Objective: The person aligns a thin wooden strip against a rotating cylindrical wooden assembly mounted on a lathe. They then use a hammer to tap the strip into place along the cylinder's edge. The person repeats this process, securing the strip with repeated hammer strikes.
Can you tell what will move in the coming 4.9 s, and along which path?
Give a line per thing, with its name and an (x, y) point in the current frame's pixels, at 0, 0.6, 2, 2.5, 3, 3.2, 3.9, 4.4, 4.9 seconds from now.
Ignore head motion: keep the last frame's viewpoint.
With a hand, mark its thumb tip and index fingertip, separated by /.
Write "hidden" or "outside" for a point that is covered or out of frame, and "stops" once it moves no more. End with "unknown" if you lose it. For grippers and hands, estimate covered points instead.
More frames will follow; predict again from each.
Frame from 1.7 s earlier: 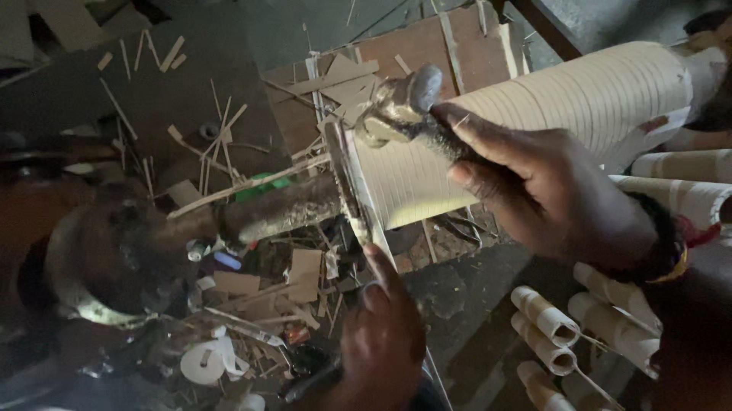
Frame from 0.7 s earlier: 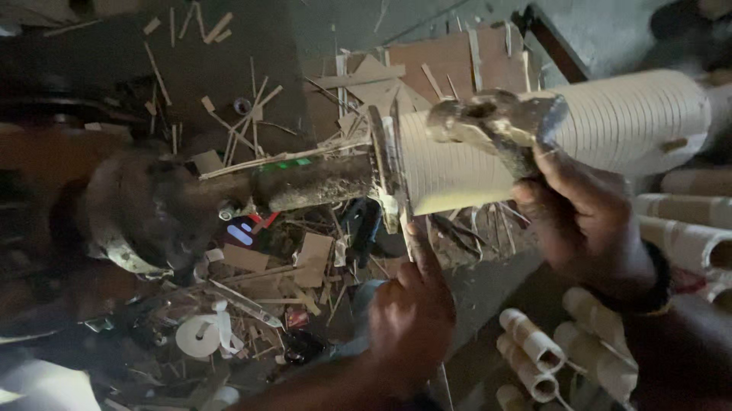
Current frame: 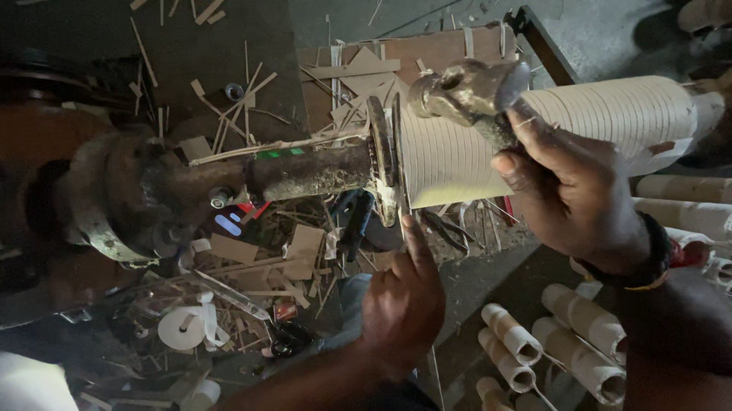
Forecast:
ball-peen hammer: (489, 116) (506, 117) (552, 185) (435, 276) (443, 246) (441, 232) (436, 229) (435, 218) (430, 204)
flat slotted metal bar: (401, 183) (404, 185) (397, 192) (273, 254) (269, 304) (268, 315) (277, 307) (282, 303) (281, 299)
long thin pale strip: (432, 365) (432, 365) (417, 286) (410, 280) (424, 339) (423, 339) (419, 338) (421, 331) (418, 325)
left hand: (418, 269)/(403, 219) (415, 266)/(402, 219) (396, 287)/(380, 247) (307, 308)/(264, 285) (294, 350)/(267, 321) (292, 360)/(268, 334) (300, 354)/(274, 326) (303, 346)/(271, 319) (303, 346)/(270, 318)
right hand: (502, 163)/(506, 102) (524, 164)/(533, 109) (539, 238)/(558, 211) (418, 285)/(416, 282) (416, 249)/(414, 244) (415, 245)/(408, 242) (406, 242)/(401, 243) (407, 228)/(403, 229) (405, 216)/(401, 220)

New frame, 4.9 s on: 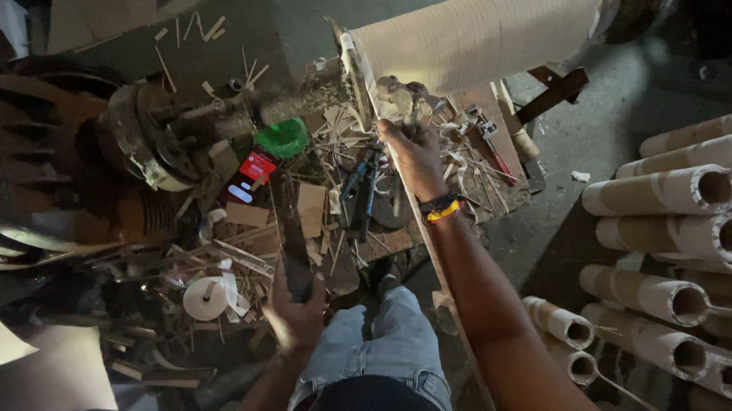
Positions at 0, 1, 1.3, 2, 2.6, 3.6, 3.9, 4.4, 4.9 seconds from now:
ball-peen hammer: (405, 112) (402, 104) (401, 112) (445, 83) (389, 24) (373, 45) (421, 3) (421, 5) outside
flat slotted metal bar: (291, 231) (288, 201) (319, 131) (358, 80) (315, 55) (265, 88) (354, 70) (359, 64) (363, 87)
long thin pale strip: (413, 208) (412, 197) (413, 194) (388, 85) stops
left hand: (317, 276)/(282, 250) (322, 257)/(274, 215) (355, 193)/(310, 143) (389, 156)/(364, 95) (342, 134)/(306, 93) (306, 156)/(269, 124) (376, 132)/(356, 94) (388, 114)/(371, 82) (389, 154)/(375, 106)
right hand: (385, 125)/(385, 137) (380, 116)/(383, 134) (387, 130)/(387, 142) (455, 94)/(439, 88) (407, 34)/(410, 39) (392, 50)/(409, 57) (431, 19)/(437, 36) (438, 17)/(446, 32) (405, 4)/(411, 2)

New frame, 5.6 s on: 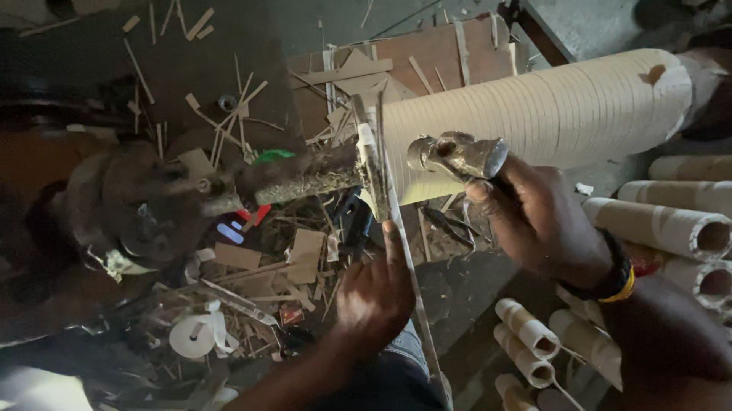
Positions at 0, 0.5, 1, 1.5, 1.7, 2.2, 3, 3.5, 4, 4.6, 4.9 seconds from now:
ball-peen hammer: (469, 162) (560, 196) (426, 186) (474, 231) (477, 249) (418, 229) (403, 222) (507, 210) (481, 198) (483, 231) (436, 265)
flat slotted metal bar: (384, 188) (398, 187) (396, 189) (369, 206) (313, 207) (306, 225) (368, 182) (384, 186) (387, 193) (348, 229) (309, 241)
long thin pale strip: (414, 285) (414, 285) (414, 285) (414, 285) (414, 285) (424, 300) (418, 312) (432, 344) stops
left hand: (394, 260)/(385, 226) (395, 274)/(391, 232) (395, 265)/(392, 228) (376, 273)/(369, 257) (341, 279)/(303, 263) (329, 286)/(290, 264) (381, 255)/(357, 213) (407, 252)/(390, 217) (403, 266)/(393, 229) (372, 301)/(347, 285) (339, 302)/(309, 292)
right hand: (477, 186)/(465, 156) (479, 200)/(473, 171) (460, 213)/(464, 193) (462, 255)/(466, 232) (441, 253)/(440, 248) (388, 235)/(384, 224) (387, 223)/(383, 217) (494, 220)/(495, 194) (448, 201)/(468, 185) (449, 245)/(458, 217) (418, 259)/(410, 245)

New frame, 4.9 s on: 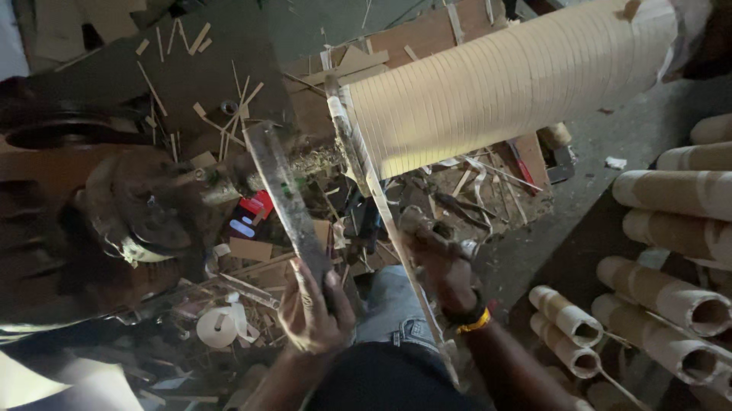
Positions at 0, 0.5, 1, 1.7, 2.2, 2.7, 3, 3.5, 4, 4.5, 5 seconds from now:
ball-peen hammer: (437, 240) (418, 190) (425, 158) (412, 163) (430, 175) (422, 166) (418, 161) (398, 168) (389, 148) (402, 124) (403, 121)
flat slotted metal bar: (289, 211) (272, 259) (287, 288) (283, 286) (292, 311) (284, 293) (287, 282) stops
long thin pale strip: (399, 245) (409, 271) (427, 275) (367, 166) (373, 170) (363, 181) (368, 166) (369, 183) (357, 164) (348, 146) (378, 250)
large strip-wound cylinder: (503, 86) (503, 86) (503, 86) (503, 86) (503, 86) (503, 86) (503, 86) (481, 93) (489, 84) (498, 73) (499, 82)
left hand: (329, 273)/(292, 258) (313, 307)/(280, 287) (314, 329)/(282, 304) (309, 309)/(284, 287) (305, 332)/(294, 303) (296, 292)/(280, 273) (313, 185)/(309, 167) (367, 101)/(358, 103) (357, 79)/(347, 76) (353, 49)/(359, 48) (352, 49)/(361, 14)
right hand: (418, 235)/(409, 223) (386, 202)/(393, 168) (396, 171)/(396, 156) (384, 175)/(394, 162) (388, 173)/(398, 169) (390, 172)/(398, 172) (389, 166)/(398, 172) (374, 175)/(388, 172) (367, 158)/(388, 164) (369, 125)/(391, 125) (372, 127)/(383, 114)

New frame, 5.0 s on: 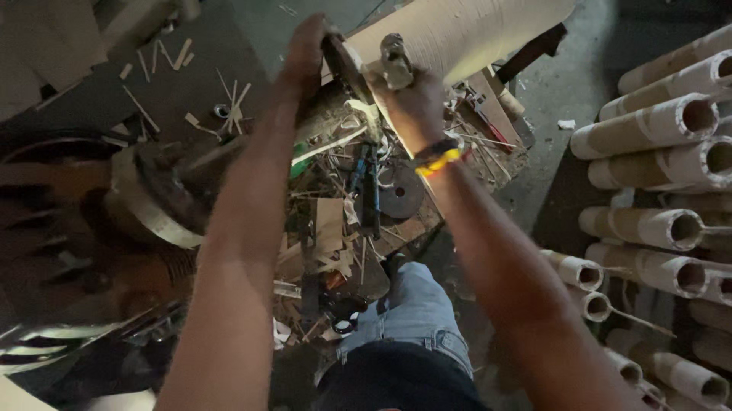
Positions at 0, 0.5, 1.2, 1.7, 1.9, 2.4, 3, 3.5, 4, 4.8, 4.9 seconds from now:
ball-peen hammer: (396, 64) (420, 105) (390, 114) (402, 108) (402, 114) (408, 115) (468, 74) (485, 68) outside outside outside
flat slotted metal bar: (309, 265) (309, 265) (309, 265) (309, 265) (310, 246) (298, 254) (344, 167) (374, 94) (377, 84) (379, 93) (382, 83)
long thin pale strip: (409, 154) (410, 160) (363, 91) (368, 94) (369, 96) (413, 163) (349, 44) stops
large strip-wound cylinder: (463, 32) (458, 35) (449, 39) (471, 5) stops
left hand: (336, 21)/outside (338, 20)/(342, 25) (333, 34)/(331, 38) (307, 64)/(275, 36) (341, 230)/(307, 203) (317, 283)/(296, 273) (381, 213)/(353, 182) (406, 121)/(376, 104) (406, 106)/(387, 96) (411, 132)/(377, 109) (409, 123)/(373, 95)
right hand: (370, 74)/(377, 64) (391, 107)/(390, 102) (380, 122)/(390, 124) (382, 119)/(401, 136) (380, 118)/(401, 130) (386, 121)/(385, 108) (465, 76)/(454, 66) (490, 85)/(471, 57) outside/(407, 12) outside outside/(464, 2)

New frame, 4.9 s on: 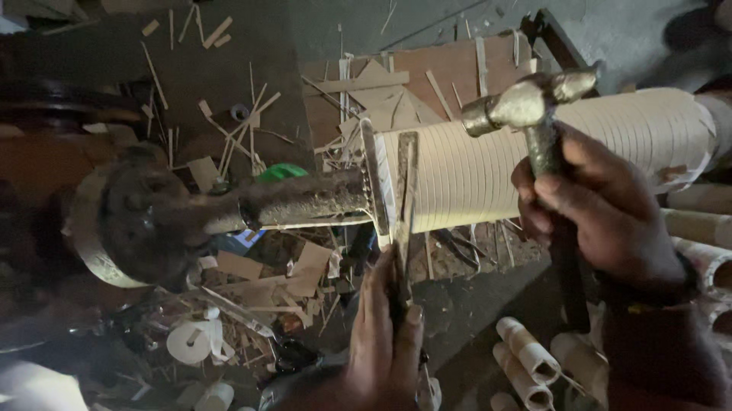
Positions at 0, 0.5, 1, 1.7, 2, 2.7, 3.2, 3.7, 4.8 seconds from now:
ball-peen hammer: (544, 154) (516, 145) (421, 178) (498, 185) (466, 185) (492, 205) (482, 196) (552, 213) (536, 219)
flat slotted metal bar: (404, 223) (396, 208) (400, 216) (404, 230) (411, 238) (410, 255) (410, 257) stops
left hand: (410, 300)/(384, 247) (411, 270)/(396, 237) (411, 301)/(404, 265) (413, 296)/(396, 266) (422, 311)/(396, 270) (434, 301)/(418, 300) (437, 301)/(417, 302) (433, 305)/(419, 308) (421, 334)/(420, 307)
right hand: (550, 183)/(534, 178) (537, 182)/(516, 158) (478, 211)/(475, 198) (517, 221)/(494, 178) (489, 215)/(471, 179) (505, 233)/(490, 213) (495, 225)/(482, 215) (521, 227)/(507, 222) (540, 241)/(518, 236)

